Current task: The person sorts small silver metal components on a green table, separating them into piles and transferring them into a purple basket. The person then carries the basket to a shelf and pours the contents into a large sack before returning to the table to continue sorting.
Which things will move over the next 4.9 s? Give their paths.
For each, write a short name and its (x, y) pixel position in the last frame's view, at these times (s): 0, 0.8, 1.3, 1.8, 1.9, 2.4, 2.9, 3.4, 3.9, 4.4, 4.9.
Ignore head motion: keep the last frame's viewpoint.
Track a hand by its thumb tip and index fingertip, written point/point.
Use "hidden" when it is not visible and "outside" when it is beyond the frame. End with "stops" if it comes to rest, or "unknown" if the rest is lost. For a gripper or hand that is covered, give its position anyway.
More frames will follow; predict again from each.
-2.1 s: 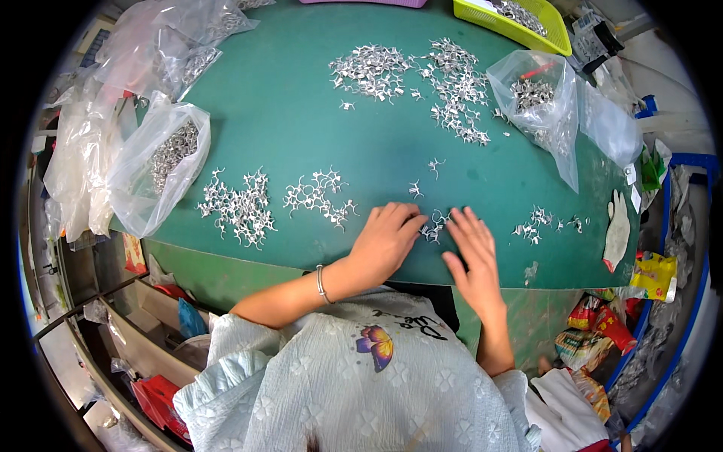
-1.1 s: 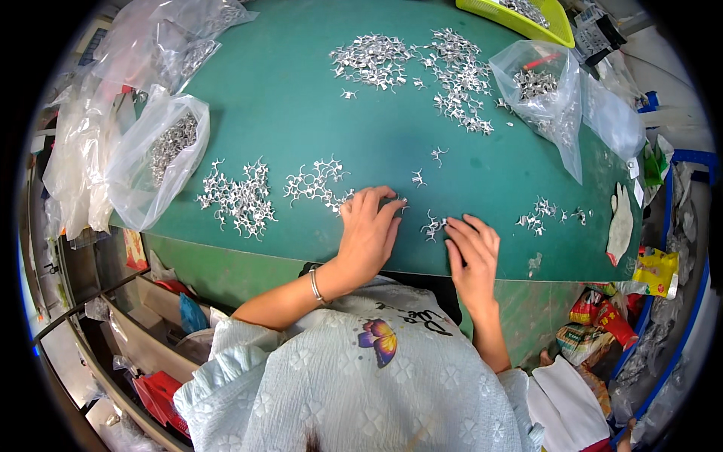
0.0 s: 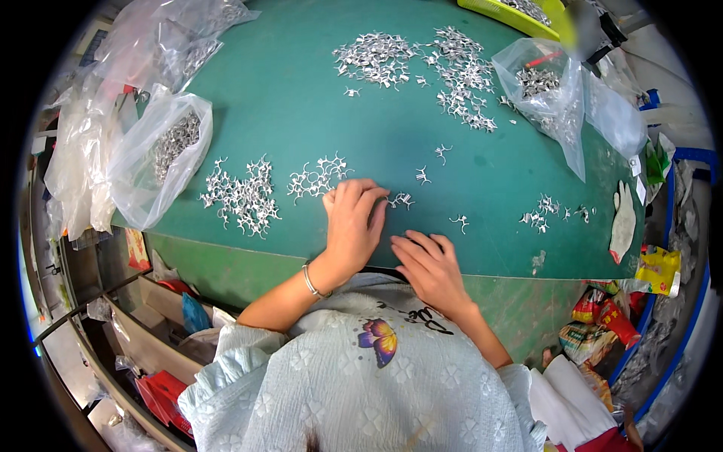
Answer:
small cluster of silver metal parts: (400, 201) (374, 197) (357, 197) (351, 185) (344, 181) hidden hidden hidden hidden hidden hidden
silver metal clip: (423, 175) (423, 175) (423, 175) (423, 175) (423, 175) (423, 175) (430, 174) (449, 186) (460, 193) (421, 216) (397, 202)
silver metal clip: (442, 150) (442, 150) (442, 150) (442, 150) (442, 150) (442, 150) (442, 150) (459, 185) (462, 231) hidden hidden
left hand: (383, 207)/(389, 194) (392, 255)/(405, 230) (374, 234)/(383, 218) (373, 227)/(377, 199) (369, 221)/(372, 192) (402, 220)/(411, 194) (410, 201)/(424, 171) (409, 216)/(439, 189) (414, 226)/(447, 196) (405, 233)/(415, 210) (399, 214)/(416, 182)
right hand: (406, 268)/(402, 248) (472, 219)/(488, 192) (432, 209)/(411, 182) (458, 232)/(452, 213) (480, 232)/(479, 214) (493, 228)/(503, 217) (474, 202)/(473, 183) (469, 202)/(461, 176) (454, 252)/(467, 221) (481, 233)/(501, 203) (538, 224)/(558, 203)

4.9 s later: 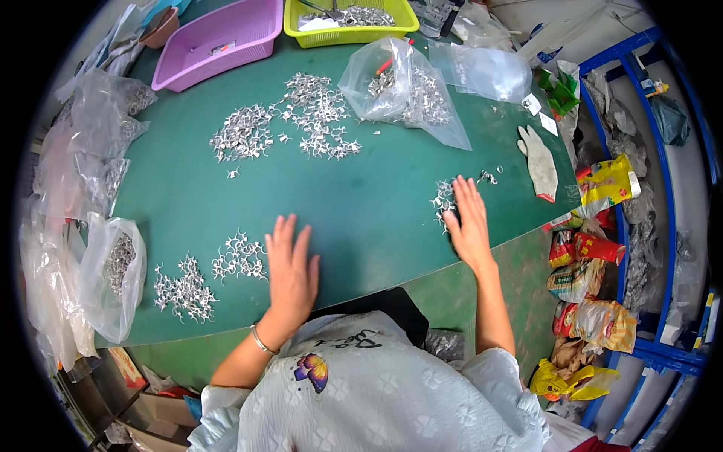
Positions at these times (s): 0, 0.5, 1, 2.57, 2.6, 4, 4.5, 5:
small pile of silver metal parts: (444, 200) (425, 217) (425, 219) (395, 289) (391, 293) (310, 93) hidden hidden
batch of silver metal parts: (329, 142) (329, 142) (329, 142) (329, 142) (329, 142) (329, 142) (339, 146) (337, 207)
silver metal clip: (302, 251) (275, 248) stops
left hand: (311, 259)/(309, 227) (396, 335)/(409, 319) (415, 268)/(435, 283) (390, 265)/(410, 273) (390, 269)/(406, 277) (318, 98)/(323, 81) (336, 169)/(332, 141) (337, 250)/(340, 218)
right hand: (447, 210)/(458, 181) (422, 229)/(430, 192) (431, 231)/(439, 197) (402, 311)/(397, 300) (406, 304)/(401, 293) (404, 223)/(403, 206) (359, 148)/(360, 119) (381, 219)/(369, 199)

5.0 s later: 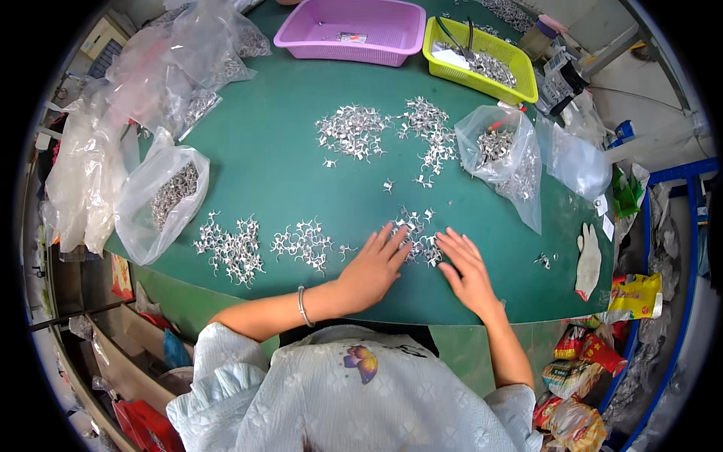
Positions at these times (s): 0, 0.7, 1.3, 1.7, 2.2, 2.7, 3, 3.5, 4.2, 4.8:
batch of silver metal parts: (418, 238) (422, 259) (411, 251) (411, 251) (411, 251) (411, 251) (411, 251) (411, 251) (411, 251) (412, 234)
silver metal clip: hidden hidden (393, 266) (397, 272) (395, 277) (380, 273) (385, 276) (405, 288) (488, 274) (507, 273)
silver metal clip: hidden hidden (479, 253) (479, 253) (479, 253) (479, 253) (479, 253) (479, 253) (479, 253) (463, 269)
left hand: (394, 273)/(410, 247) (397, 292)/(413, 273) (382, 292)/(394, 278) (385, 286)/(395, 271) (387, 281)/(387, 272) (382, 277)/(383, 260) (384, 282)/(388, 266) (397, 284)/(401, 273) (417, 286)/(434, 268) (417, 283)/(431, 251)
right hand: (444, 262)/(442, 241) (464, 223)/(462, 216) (447, 283)/(451, 267) (443, 287)/(448, 276) (444, 282)/(448, 270) (404, 287)/(405, 274) (433, 276)/(436, 263) (446, 256)/(446, 242) (484, 279)/(490, 268) (465, 274)/(467, 270)

